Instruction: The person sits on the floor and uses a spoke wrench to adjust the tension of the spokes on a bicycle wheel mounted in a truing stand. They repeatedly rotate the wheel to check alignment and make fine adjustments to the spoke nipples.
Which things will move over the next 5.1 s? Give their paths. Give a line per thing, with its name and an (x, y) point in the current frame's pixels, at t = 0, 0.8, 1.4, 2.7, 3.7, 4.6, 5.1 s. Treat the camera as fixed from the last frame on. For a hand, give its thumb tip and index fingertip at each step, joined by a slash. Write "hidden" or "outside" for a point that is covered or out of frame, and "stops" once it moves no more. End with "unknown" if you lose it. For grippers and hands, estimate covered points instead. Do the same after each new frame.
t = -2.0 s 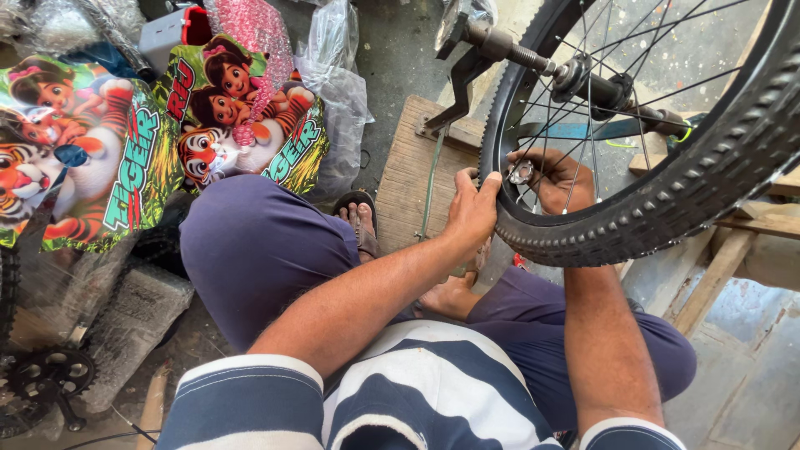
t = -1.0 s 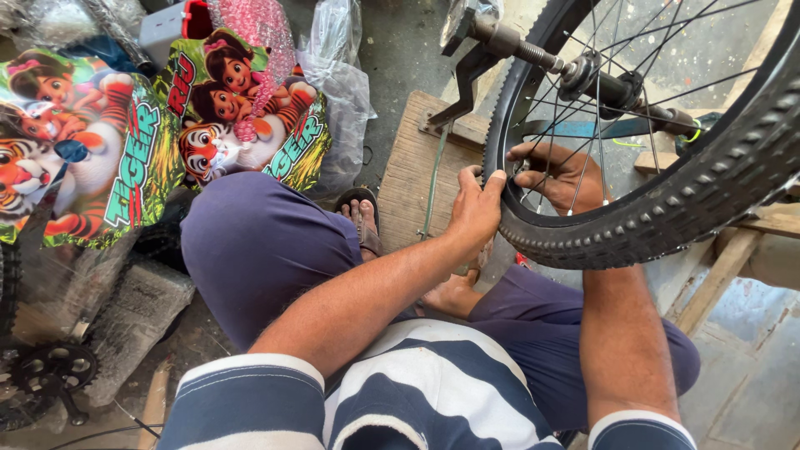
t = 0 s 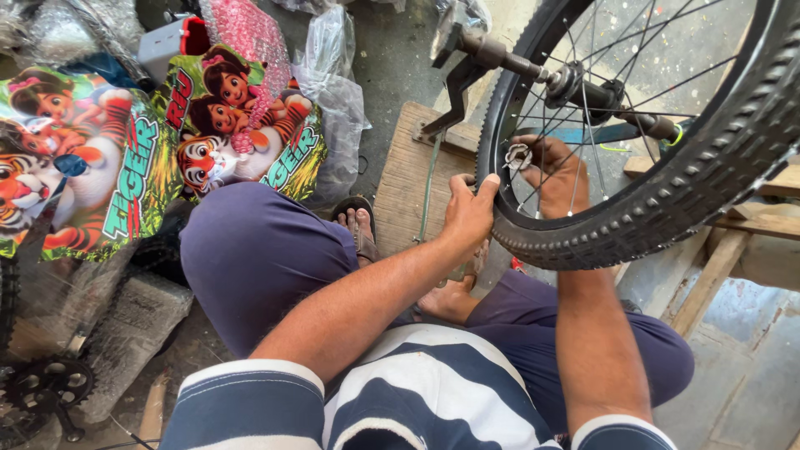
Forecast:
black spoked bicycle wheel: (618, 103) (615, 103) (615, 103) (613, 104) (561, 106) (582, 78) (626, 81)
small round metal spoke wrench: (518, 156) (518, 154) (516, 157) (515, 156) hidden hidden (695, 233)
left hand: (492, 177)/(471, 180) (493, 176)/(470, 179) (493, 178)/(470, 180) (492, 176)/(470, 180) (480, 178)/(465, 180) (484, 99)/(464, 77) (487, 96)/(463, 79)
right hand: (521, 166)/(523, 142) (521, 157)/(524, 144) (515, 170)/(523, 148) (511, 162)/(518, 143) (505, 168)/(510, 158) (606, 174)/(591, 168) (641, 218)/(660, 169)

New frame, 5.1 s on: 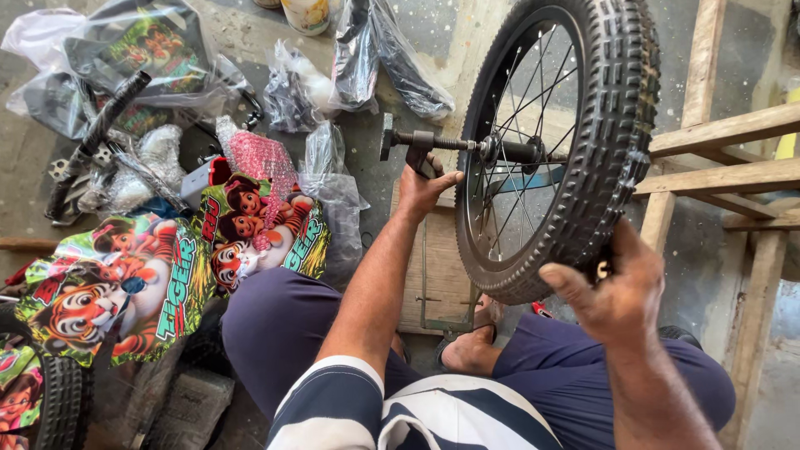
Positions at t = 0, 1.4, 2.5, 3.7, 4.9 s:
black spoked bicycle wheel: (548, 150) (561, 148) (521, 180) (365, 253) (576, 147)
left hand: (461, 174)/(439, 165) (465, 173)/(441, 169) (445, 208)/(421, 196) (296, 288)/(278, 286) (476, 177)/(453, 172)
right hand: (549, 266)/(570, 221) (506, 278)/(504, 264) (501, 288)/(493, 267) (423, 361)/(416, 348) (566, 255)/(569, 227)

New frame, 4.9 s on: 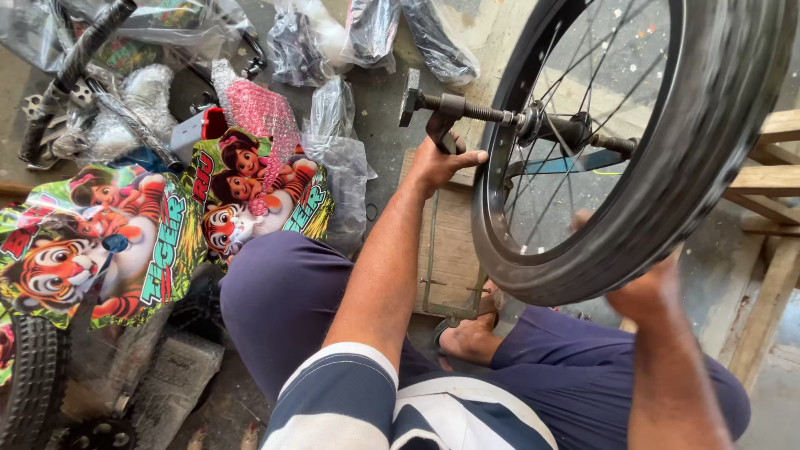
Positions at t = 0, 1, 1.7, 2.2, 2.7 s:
black spoked bicycle wheel: (600, 132) (581, 126) stops
right hand: (582, 250)/(588, 219) (502, 265)/(506, 243) (477, 286)/(492, 267) stops

